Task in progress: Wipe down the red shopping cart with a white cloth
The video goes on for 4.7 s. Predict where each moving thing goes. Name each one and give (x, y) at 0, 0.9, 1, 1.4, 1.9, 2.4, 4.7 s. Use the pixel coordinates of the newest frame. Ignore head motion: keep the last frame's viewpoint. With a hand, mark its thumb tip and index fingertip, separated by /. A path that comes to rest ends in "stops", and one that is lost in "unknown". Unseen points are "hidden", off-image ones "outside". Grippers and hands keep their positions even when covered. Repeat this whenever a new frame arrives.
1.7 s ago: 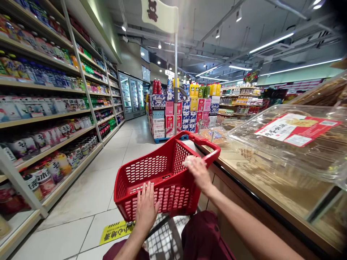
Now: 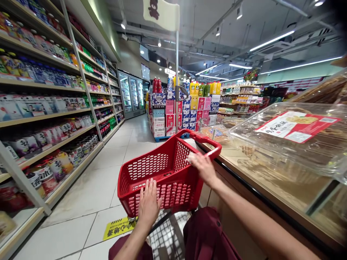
white cloth: (191, 157) (176, 170) (174, 169) (169, 179) (125, 195) (152, 187) (180, 170)
left hand: (157, 197)/(156, 182) (162, 193)/(160, 178) (170, 187)/(168, 172) (161, 183)/(166, 176) (133, 195)/(138, 185) (142, 192)/(147, 184) (154, 181)/(153, 179)
right hand: (197, 167)/(187, 161) (186, 174)/(177, 165) (182, 178)/(174, 166) (194, 173)/(186, 166) (190, 179)/(182, 172) (190, 182)/(181, 173) (185, 169)/(183, 168)

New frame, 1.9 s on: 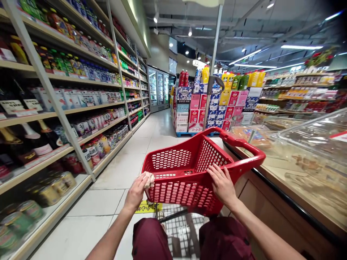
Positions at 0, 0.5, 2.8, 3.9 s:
white cloth: (149, 180) (173, 178) (206, 168) (235, 153)
left hand: (155, 181)/(160, 174) (163, 181)/(169, 174) (175, 173)/(174, 171) (175, 177)/(174, 168)
right hand: (215, 179)/(206, 170) (214, 182)/(205, 171) (212, 168)/(209, 167) (240, 163)/(230, 157)

